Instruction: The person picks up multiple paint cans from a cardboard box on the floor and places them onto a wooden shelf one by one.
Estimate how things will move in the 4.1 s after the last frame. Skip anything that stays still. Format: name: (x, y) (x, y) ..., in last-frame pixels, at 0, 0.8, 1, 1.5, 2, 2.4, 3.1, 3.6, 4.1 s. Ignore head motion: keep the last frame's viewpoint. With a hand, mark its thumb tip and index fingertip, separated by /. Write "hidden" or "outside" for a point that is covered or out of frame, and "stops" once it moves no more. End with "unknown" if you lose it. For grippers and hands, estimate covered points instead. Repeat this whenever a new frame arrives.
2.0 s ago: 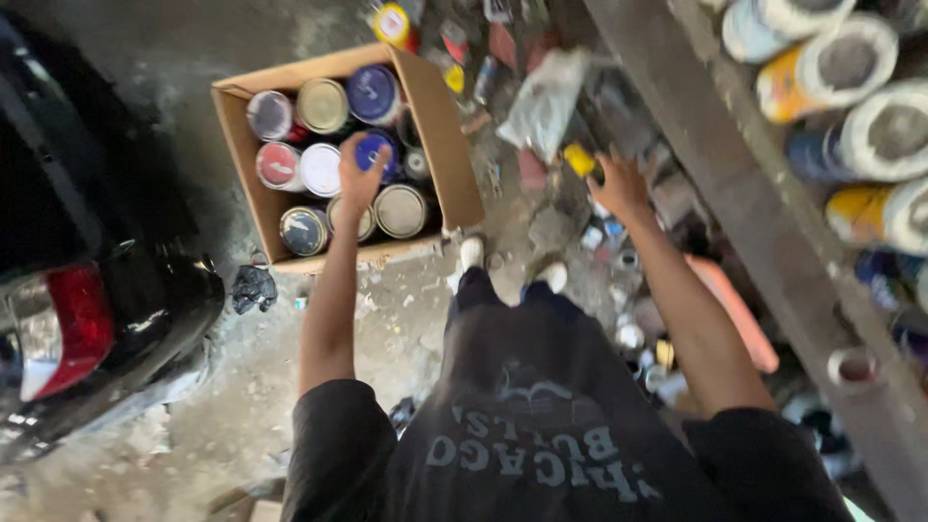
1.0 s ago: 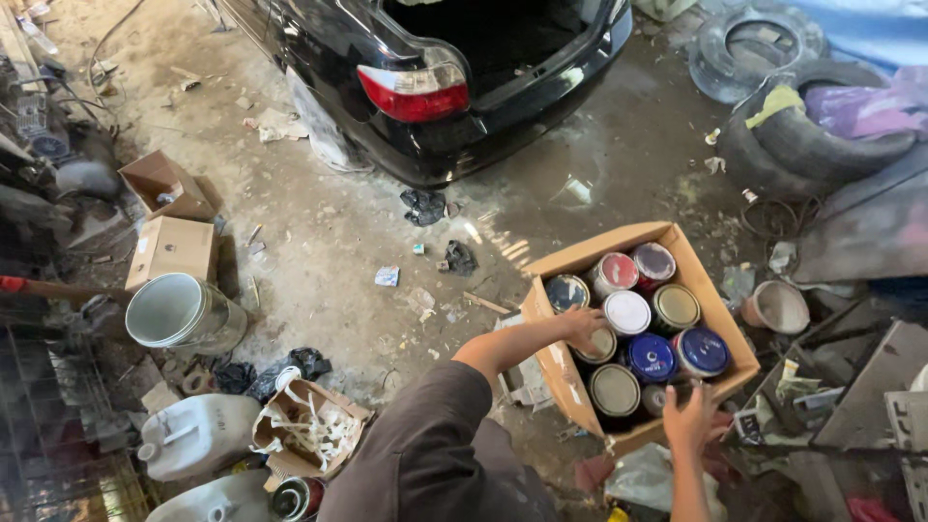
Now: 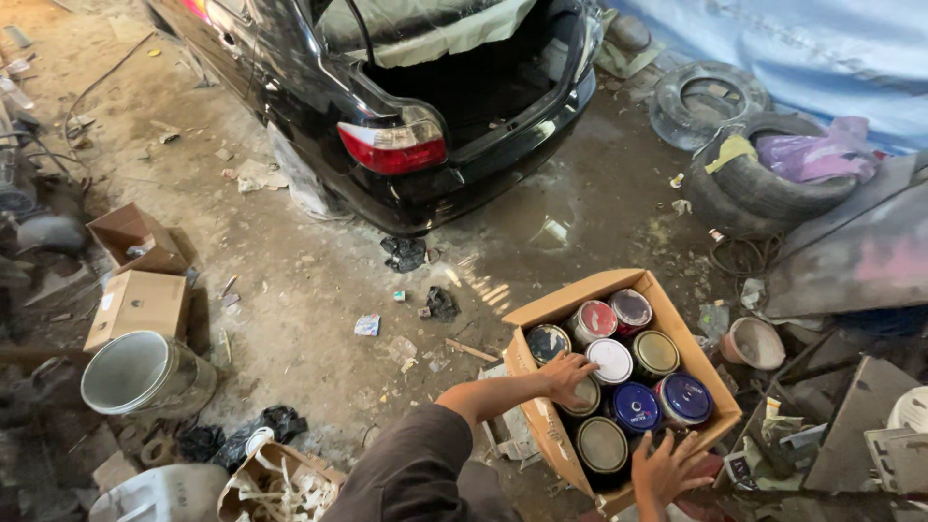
pink paint can with white lid: (608, 361) (608, 361) (608, 361) (608, 361) (608, 361) (608, 361) (608, 369) (630, 358) (653, 354)
left hand: (590, 409)/(605, 364) (616, 421)/(633, 371) (623, 418)/(642, 370) (613, 421)/(635, 373) (603, 413)/(628, 369) (607, 398)/(628, 355) (598, 398)/(631, 357) (623, 378)/(639, 334) (653, 372)/(660, 325)
right hand: (647, 421)/(675, 417) (620, 397)/(650, 386) (621, 396)/(650, 384) (611, 405)/(641, 395) (608, 409)/(635, 403) (606, 412)/(636, 403) (597, 414)/(653, 402) (604, 408)/(665, 387) (606, 366)/(674, 358)

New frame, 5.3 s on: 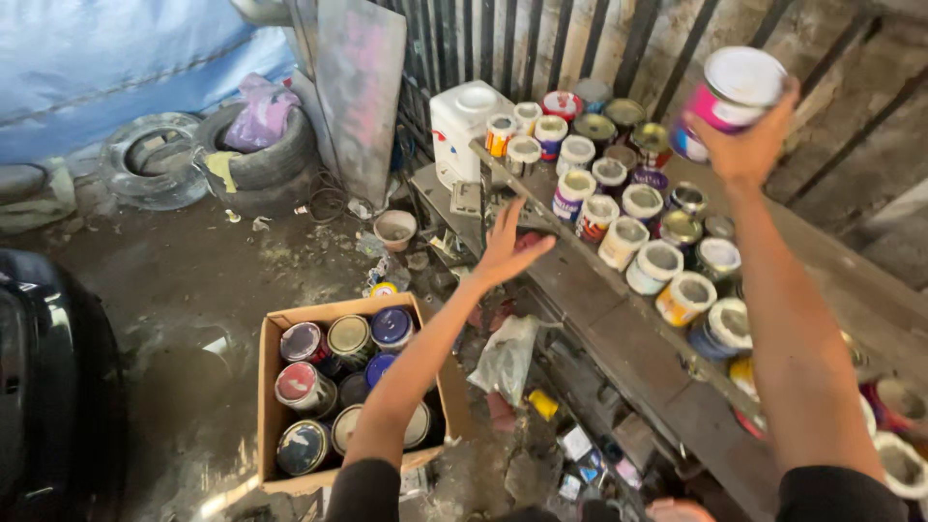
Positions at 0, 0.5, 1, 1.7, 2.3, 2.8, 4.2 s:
pink paint can with white lid: (729, 101) (708, 139) (719, 143) stops
white paint can with red lid: (303, 387) (303, 387) (303, 387) (302, 388) (307, 322) (492, 223) (795, 165)
left hand: (548, 245)/(518, 198) (413, 319)/(374, 298) (350, 367)/(299, 354) (305, 396)/(287, 362) (325, 333)/(273, 294) (463, 294)/(422, 242) (778, 152)/(770, 148)
right hand: (692, 131)/(782, 82) (677, 147)/(773, 116) (635, 108)/(674, 82) (362, 378)/(358, 351) (302, 367)/(322, 314) (467, 250)/(517, 208) (768, 184)/(829, 164)

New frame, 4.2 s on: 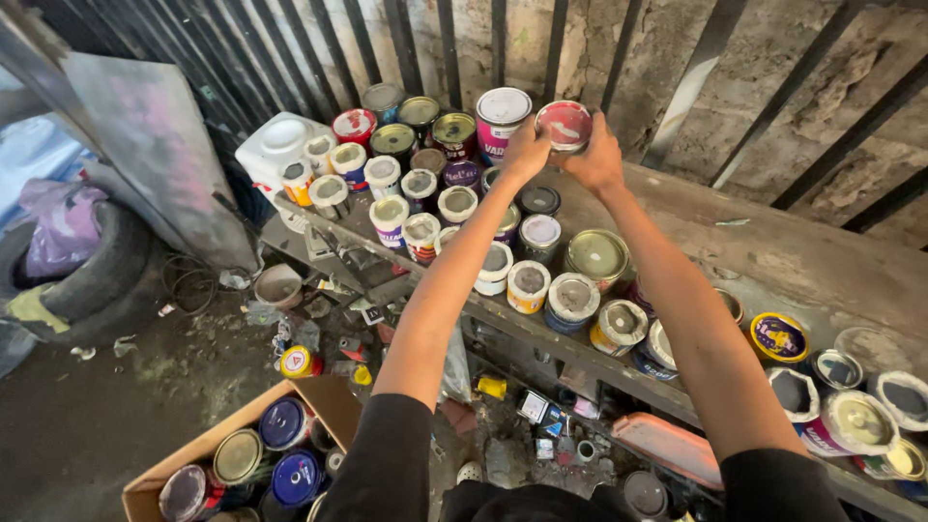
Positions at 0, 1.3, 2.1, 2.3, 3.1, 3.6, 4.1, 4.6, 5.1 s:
white paint can with red lid: (563, 130) (558, 148) (558, 154) (559, 145) stops
red and white paint can with blue lid: (286, 425) (286, 425) (286, 425) (286, 425) (286, 425) (286, 425) (282, 421) (291, 415) (252, 387)
left hand: (548, 121)/(542, 117) (540, 154)/(541, 141) (534, 152)/(537, 137) (471, 163)/(474, 140) (180, 501)/(159, 496) (224, 521)/(199, 508) (279, 447)/(240, 425) (297, 430)/(242, 409) (259, 406)/(179, 391)
right hand: (546, 158)/(586, 122) (546, 168)/(577, 137) (548, 160)/(578, 93) (476, 159)/(479, 126) (253, 436)/(240, 407) (259, 463)/(249, 434) (265, 439)/(273, 399) (280, 428)/(289, 398) (260, 394)/(280, 370)

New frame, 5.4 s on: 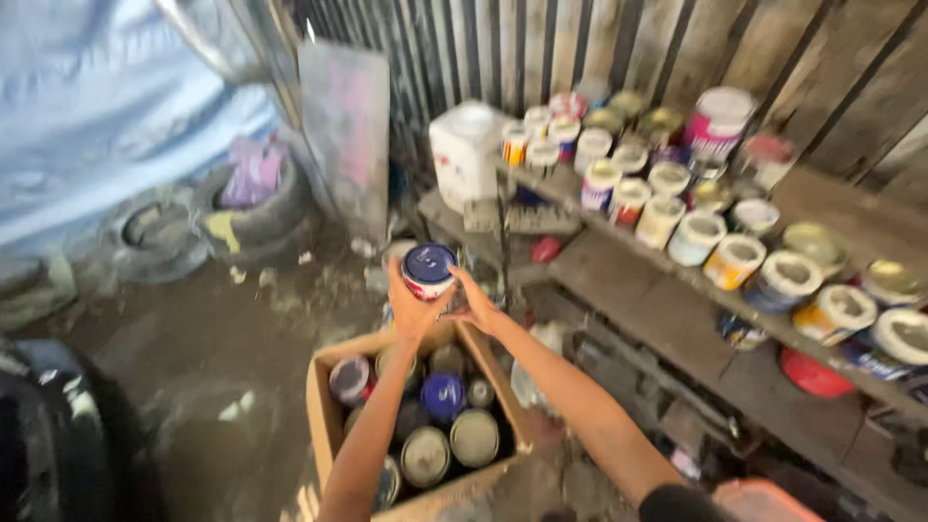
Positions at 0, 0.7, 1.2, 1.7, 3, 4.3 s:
white paint can with red lid: (763, 161) (763, 161) (763, 161) (763, 161) (763, 161) (784, 155)
red and white paint can with blue lid: (429, 276) (676, 106) (898, 80) (876, 137) (836, 176) (855, 155)
left hand: (453, 281)/(394, 246) (714, 133)/(659, 50) outside (902, 157)/(895, 59) (827, 199)/(839, 121) (769, 174)/(796, 130)
right hand: (453, 263)/(450, 262) (736, 81)/(710, 97) outside/(924, 70) outside/(904, 130) (879, 154)/(851, 173) (836, 154)/(892, 109)

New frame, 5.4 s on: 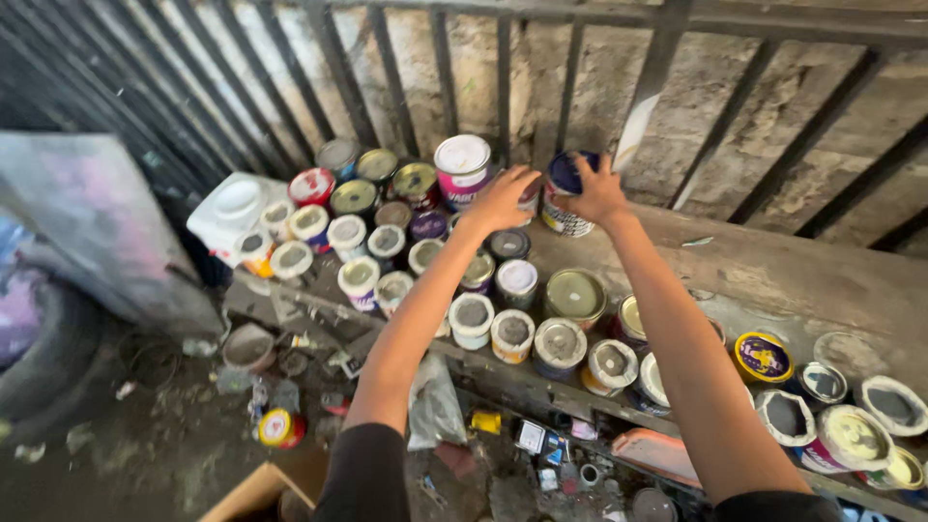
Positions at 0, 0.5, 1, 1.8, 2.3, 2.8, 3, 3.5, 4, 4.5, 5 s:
pink and blue paint can with dark metal lid: hidden outside outside outside outside outside outside outside outside outside (199, 512)
left hand: (531, 215)/(536, 168) (308, 492)/(267, 484) (321, 513)/(284, 495) outside outside outside outside outside outside outside (206, 460)/(224, 423)
right hand: (554, 207)/(576, 151) (526, 192)/(535, 127) (378, 389)/(390, 325) outside outside outside outside outside outside outside outside/(241, 422)

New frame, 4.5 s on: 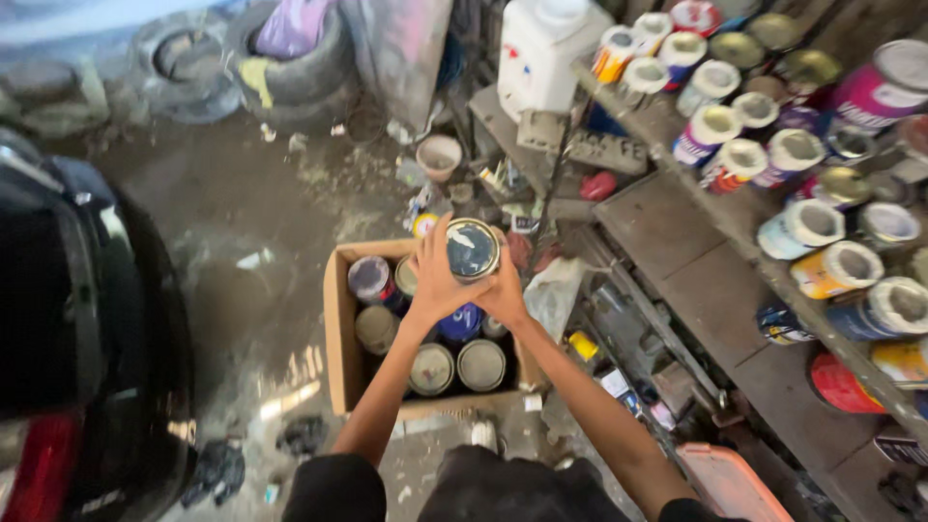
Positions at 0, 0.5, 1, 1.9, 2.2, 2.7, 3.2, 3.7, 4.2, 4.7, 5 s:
pink and blue paint can with dark metal lid: (470, 252) (609, 204) outside outside outside outside outside outside outside outside outside
left hand: (492, 281)/(445, 216) (567, 185)/(568, 173) (914, 174)/(899, 92) outside outside outside outside outside outside outside outside
right hand: (454, 292)/(487, 230) (573, 234)/(640, 167) (857, 173)/outside outside outside outside outside outside outside outside outside

